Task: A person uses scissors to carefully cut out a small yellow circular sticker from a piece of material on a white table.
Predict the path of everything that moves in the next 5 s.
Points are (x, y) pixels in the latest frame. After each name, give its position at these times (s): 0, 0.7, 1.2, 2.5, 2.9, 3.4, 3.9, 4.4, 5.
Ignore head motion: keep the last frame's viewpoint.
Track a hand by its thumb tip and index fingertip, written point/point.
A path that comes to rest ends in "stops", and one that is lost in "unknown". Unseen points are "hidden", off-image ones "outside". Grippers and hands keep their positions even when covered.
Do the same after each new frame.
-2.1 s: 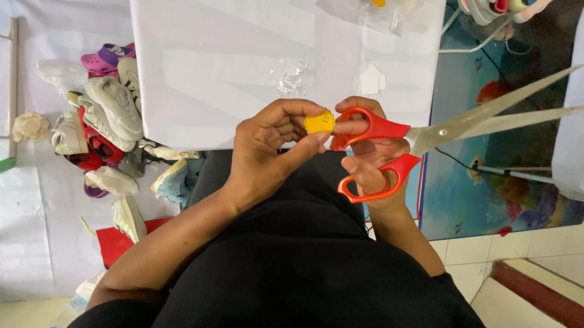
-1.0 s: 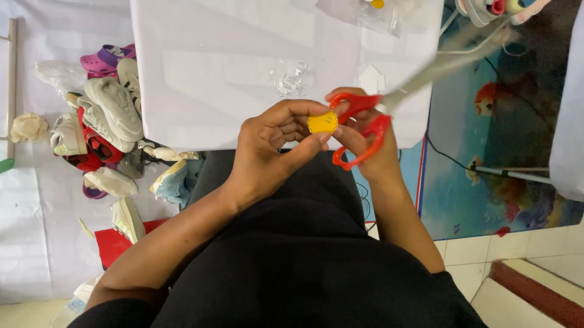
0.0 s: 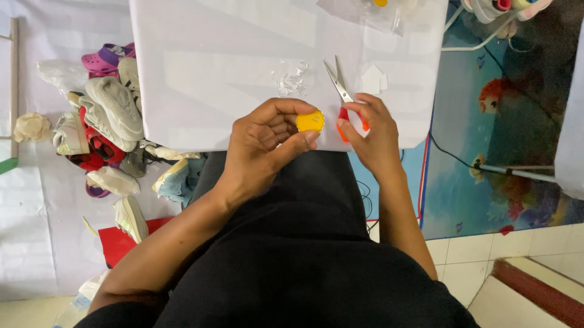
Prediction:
yellow round cap: (310, 121) (323, 137) (323, 136) (284, 205) (294, 147) (315, 130) (322, 134) stops
left hand: (316, 137)/(313, 110) (326, 154)/(329, 123) (327, 154)/(329, 126) (290, 210)/(287, 196) (300, 154)/(298, 139) (323, 139)/(323, 120) (327, 145)/(333, 126) (325, 147)/(333, 129) (323, 149)/(331, 130)
right hand: (341, 121)/(346, 107) (337, 144)/(334, 140) (336, 142)/(334, 143) (292, 203)/(292, 207) (301, 149)/(301, 151) (328, 133)/(324, 134) (334, 137)/(332, 139) (333, 139)/(332, 142) (335, 141)/(333, 141)

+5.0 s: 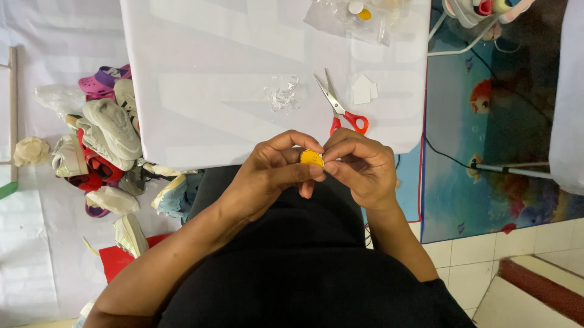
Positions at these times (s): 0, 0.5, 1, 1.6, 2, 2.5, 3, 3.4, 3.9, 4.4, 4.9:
red-handled scissors: (339, 108) (339, 108) (338, 106) (344, 108) (352, 118) (348, 145) (313, 166) (305, 170) stops
yellow round cap: (312, 159) (313, 161) (304, 151) (285, 141) (280, 141) (277, 135) (280, 138) (285, 143) stops
left hand: (314, 170)/(321, 152) (317, 173)/(323, 153) (310, 162)/(313, 145) (291, 152)/(293, 132) (288, 150)/(288, 125) (285, 148)/(280, 120) (290, 150)/(284, 124) (297, 157)/(292, 126) (295, 155)/(293, 126) (299, 159)/(296, 126) (299, 160)/(289, 131)
right hand: (325, 162)/(324, 161) (328, 164)/(328, 164) (325, 124)/(333, 118) (343, 135)/(364, 125) (356, 143)/(357, 140) (309, 184)/(313, 168) (299, 214)/(298, 189) (294, 213)/(295, 193) (291, 211)/(296, 197) (289, 208)/(297, 195) (283, 203)/(292, 188)

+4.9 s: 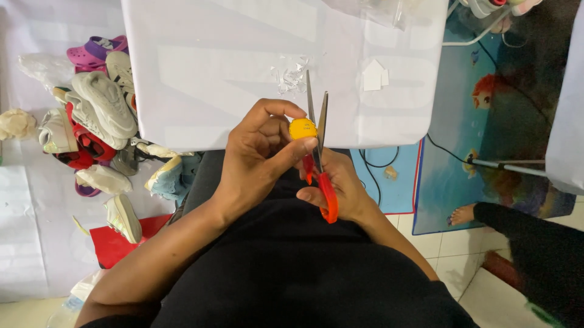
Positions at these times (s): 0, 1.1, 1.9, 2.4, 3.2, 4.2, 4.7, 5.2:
yellow round cap: (303, 129) (301, 130) (287, 131) (297, 129) (305, 132) (304, 133) (306, 130) (307, 129)
left hand: (316, 148)/(306, 115) (311, 142)/(302, 120) (299, 136)/(299, 126) (306, 137)/(297, 124) (317, 149)/(313, 111) (318, 154)/(308, 113) (313, 151)/(304, 117) (311, 150)/(305, 112)
right hand: (293, 192)/(301, 177) (306, 204)/(311, 184) (314, 199)/(311, 185) (311, 196)/(309, 180) (310, 205)/(309, 182) (306, 203)/(307, 185) (323, 212)/(309, 194) (325, 211)/(315, 196)

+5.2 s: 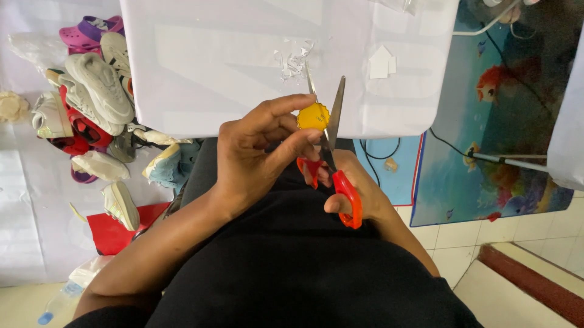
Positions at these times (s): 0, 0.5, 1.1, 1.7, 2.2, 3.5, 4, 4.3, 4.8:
left hand: (317, 140)/(312, 100) (318, 139)/(313, 100) (318, 137)/(311, 98) (323, 143)/(304, 113) stops
right hand: (329, 204)/(317, 188) (329, 204)/(314, 187) (326, 201)/(314, 185) (324, 205)/(313, 180) (320, 205)/(312, 177) (322, 205)/(307, 176) (317, 200)/(308, 173) (314, 197)/(307, 174) (317, 197)/(311, 168)

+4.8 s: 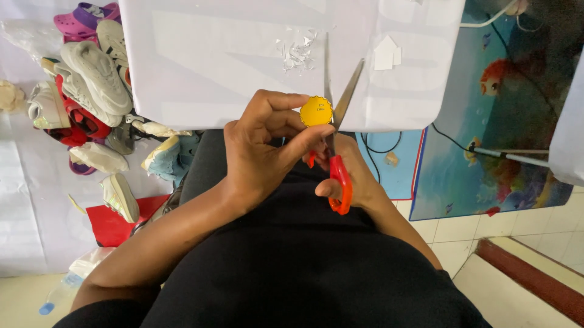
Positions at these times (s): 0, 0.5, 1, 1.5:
red-handled scissors: (331, 138) (359, 123) (403, 94) (395, 93)
left hand: (330, 136)/(304, 103) (325, 133)/(309, 102) (325, 130)/(322, 104) (327, 133)/(324, 107)
right hand: (320, 190)/(313, 161) (312, 156)/(324, 148) (337, 126)/(336, 128) (337, 127)/(342, 133)

